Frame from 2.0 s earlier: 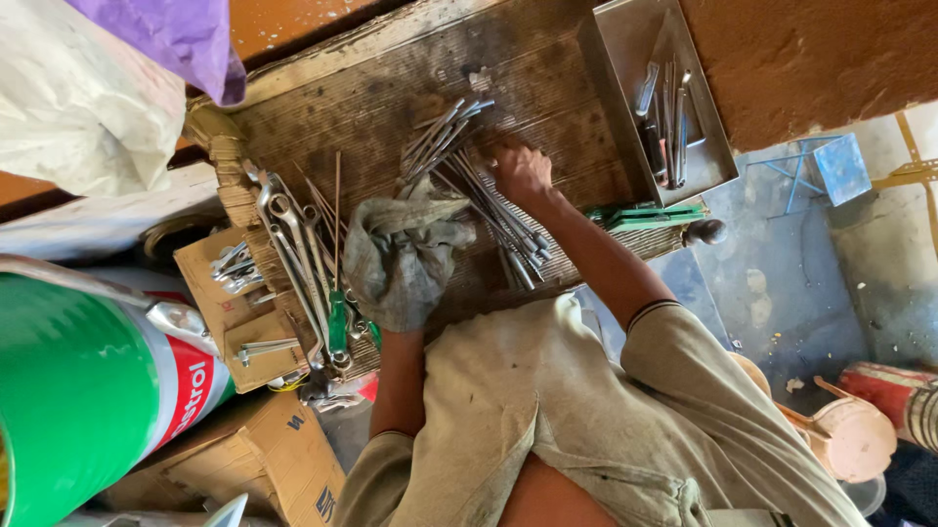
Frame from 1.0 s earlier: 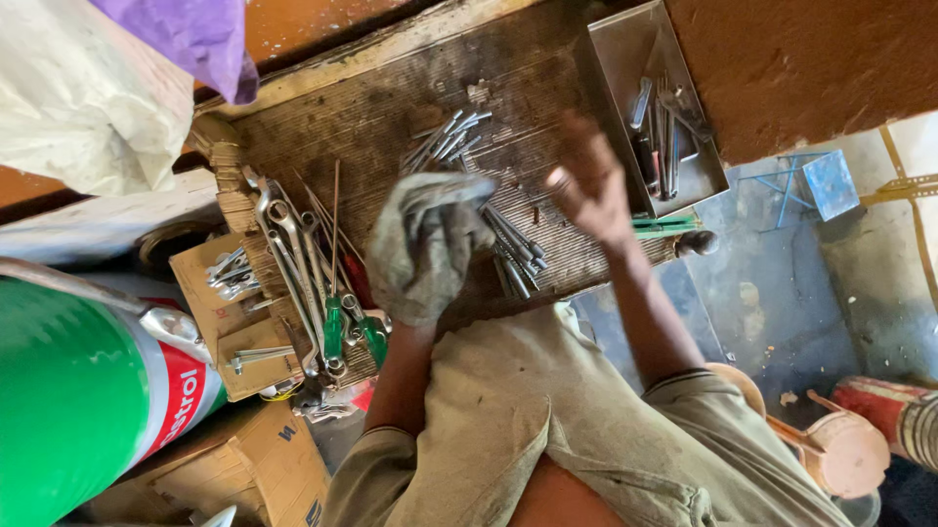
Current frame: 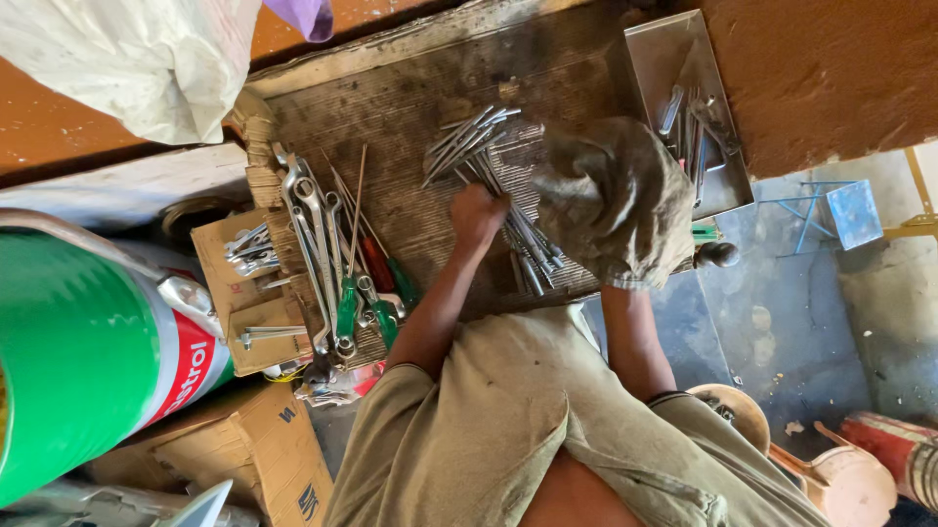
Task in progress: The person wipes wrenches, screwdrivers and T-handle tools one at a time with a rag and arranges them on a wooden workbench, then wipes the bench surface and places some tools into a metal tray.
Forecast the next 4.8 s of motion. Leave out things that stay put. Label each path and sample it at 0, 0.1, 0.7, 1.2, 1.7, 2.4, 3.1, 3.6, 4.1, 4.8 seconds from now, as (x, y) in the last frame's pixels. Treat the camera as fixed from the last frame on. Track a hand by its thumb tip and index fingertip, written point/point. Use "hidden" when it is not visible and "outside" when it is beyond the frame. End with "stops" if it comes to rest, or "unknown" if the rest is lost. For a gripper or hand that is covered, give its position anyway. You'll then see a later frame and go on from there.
grey-green rag: (619, 198) (615, 202) (601, 203) (580, 155) (588, 144) (536, 255) (623, 204) (584, 222) (521, 285) (615, 174)
smooth steel T-handle wrench: (506, 212) (503, 217) (513, 174) (594, 179) (611, 110) (546, 64) (520, 246) (481, 248) (416, 217) (589, 207)
left hand: (506, 197)/(492, 212) (505, 195)/(489, 211) (502, 182)/(517, 185) (542, 222)/(542, 207) (545, 189)/(498, 117) (510, 69)/(521, 45) (514, 228)/(536, 211) (513, 234)/(519, 197) (418, 159)/(423, 135) (518, 254)/(520, 220)
right hand: (640, 179)/(641, 162) (638, 182)/(642, 164) (604, 187)/(606, 167) (609, 138)/(617, 115) (551, 132)/(560, 104) (517, 248)/(522, 213) (590, 178)/(597, 154) (561, 200)/(568, 189) (546, 216)/(547, 195) (583, 142)/(601, 127)

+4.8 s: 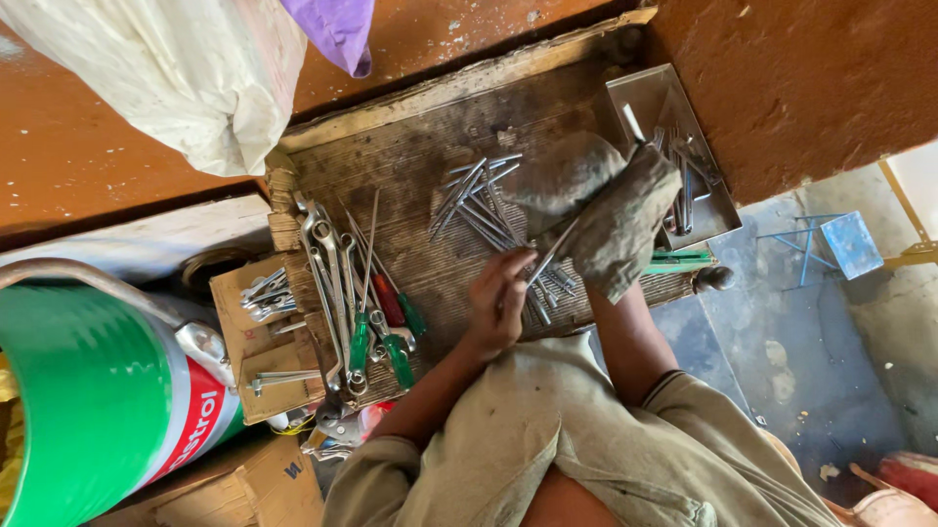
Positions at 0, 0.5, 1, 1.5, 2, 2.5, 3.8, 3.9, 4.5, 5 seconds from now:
grey-green rag: (608, 205) (570, 280) (566, 309) (577, 320) (589, 316) (596, 297) (635, 198) (638, 198) (567, 244) (542, 285)
smooth steel T-handle wrench: (582, 220) (572, 172) (555, 172) (562, 184) (605, 162) stops
ribbed steel T-handle wrench: hidden hidden hidden hidden hidden (492, 237) (594, 200) (597, 199) (574, 159) (518, 171)
left hand: (523, 283)/(523, 252) (533, 190)/(549, 183) (506, 176)/(513, 178) (511, 166)/(515, 173) (568, 154)/(574, 155) (491, 217)/(476, 222) (535, 260)/(535, 245) (521, 249)/(516, 223) (530, 138)/(536, 107) (507, 108)/(526, 103)
right hand: (577, 177)/(591, 164) (534, 245)/(545, 243) (544, 285)/(550, 282) (551, 290)/(552, 289) (569, 292)/(570, 291) (579, 263)/(580, 263) (660, 142)/(657, 140) (661, 137)/(658, 134) (534, 219)/(548, 211) (526, 255)/(533, 253)

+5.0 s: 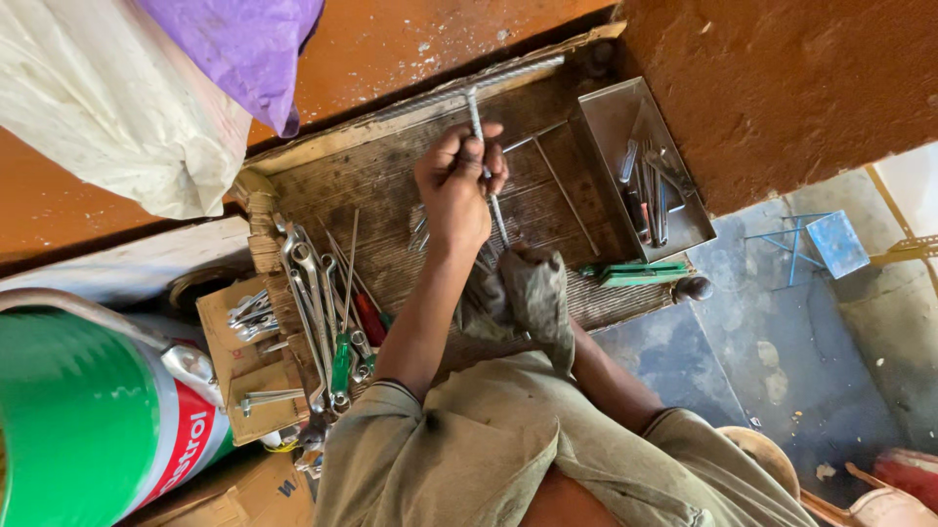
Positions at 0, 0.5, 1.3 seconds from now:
grey-green rag: (520, 300) (692, 177) (603, 215)
ribbed steel T-handle wrench: (490, 190) (495, 208) (424, 189)
left hand: (470, 133)/(489, 128) (512, 183)/(519, 170) (439, 168)/(441, 147)
right hand: (504, 271)/(511, 269) (632, 159)/(668, 128) (565, 175)/(573, 151)

